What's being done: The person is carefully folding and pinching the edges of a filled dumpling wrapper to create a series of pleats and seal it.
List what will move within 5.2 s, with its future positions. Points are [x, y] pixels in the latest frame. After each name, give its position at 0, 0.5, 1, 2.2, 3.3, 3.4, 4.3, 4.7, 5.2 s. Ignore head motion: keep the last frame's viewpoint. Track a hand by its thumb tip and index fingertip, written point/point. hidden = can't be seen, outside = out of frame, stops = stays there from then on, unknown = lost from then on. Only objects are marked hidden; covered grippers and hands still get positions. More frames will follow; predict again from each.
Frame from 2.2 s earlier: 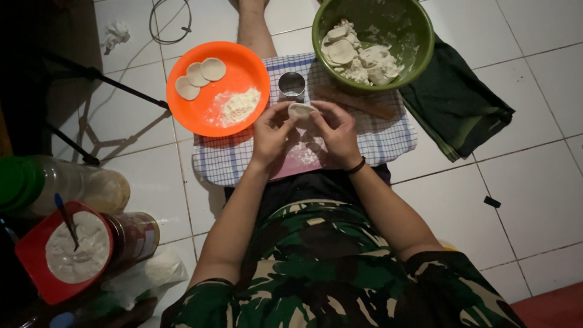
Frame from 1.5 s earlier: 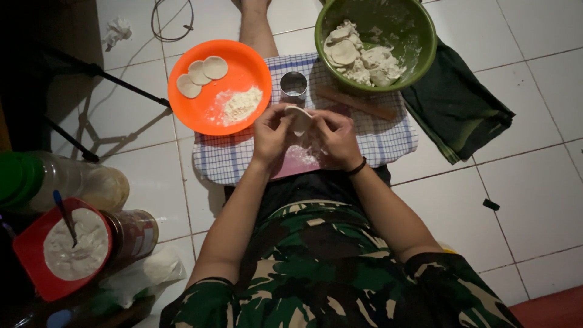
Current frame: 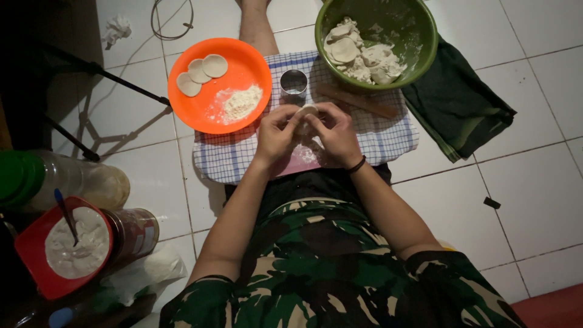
left hand: [307, 113]/[310, 113] [307, 115]/[309, 114] [305, 115]/[302, 110] [312, 118]/[311, 112] [304, 115]/[304, 112] [301, 111]/[302, 110] [299, 109]/[294, 100] [313, 118]/[304, 105] [297, 110]/[299, 107]
right hand: [305, 118]/[308, 109] [305, 125]/[308, 124] [320, 108]/[315, 109] [315, 114]/[316, 118] [306, 119]/[305, 118] [305, 120]/[304, 116] [307, 118]/[308, 115] [312, 116]/[311, 114] [305, 123]/[308, 114]

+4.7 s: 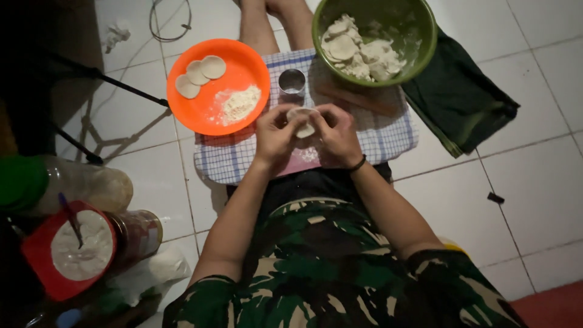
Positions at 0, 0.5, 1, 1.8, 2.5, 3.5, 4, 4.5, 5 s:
left hand: [311, 117]/[303, 104] [296, 109]/[297, 106] [302, 112]/[303, 108] [313, 115]/[311, 113] [308, 116]/[304, 109] [312, 116]/[307, 104] [302, 112]/[302, 113] [308, 110]/[305, 108] [310, 116]/[307, 109]
right hand: [310, 114]/[310, 113] [304, 122]/[307, 113] [312, 120]/[310, 114] [304, 124]/[308, 105] [314, 110]/[315, 105] [305, 122]/[304, 119] [303, 119]/[302, 113] [315, 110]/[314, 108] [309, 120]/[309, 116]

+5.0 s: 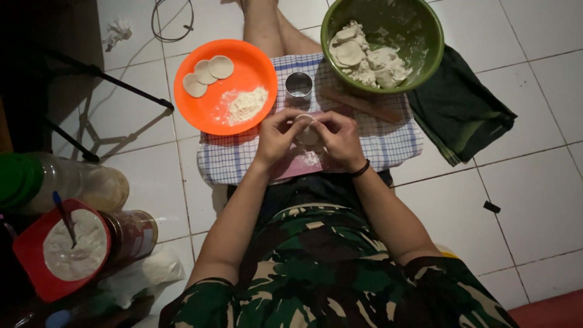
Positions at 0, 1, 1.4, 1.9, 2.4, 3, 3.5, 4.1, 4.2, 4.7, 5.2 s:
round white dumpling wrapper: [307, 130] [304, 119] [307, 118] [310, 117] [306, 118] [306, 120] [306, 115] stops
left hand: [310, 121]/[308, 113] [308, 117]/[302, 102] [312, 117]/[306, 102] [309, 115]/[307, 105] [307, 114]/[305, 103] [311, 130]/[304, 106] [309, 127]/[301, 109] [293, 112]/[285, 97] [299, 113]/[289, 95] [300, 115]/[298, 113] [310, 130]/[302, 111]
right hand: [310, 124]/[309, 120] [307, 120]/[312, 111] [306, 121]/[310, 111] [309, 121]/[312, 111] [307, 118]/[311, 111] [315, 120]/[315, 119] [307, 128]/[312, 110] [313, 118]/[315, 108] [312, 120]/[316, 109] [307, 125]/[311, 116] [314, 118]/[316, 112]

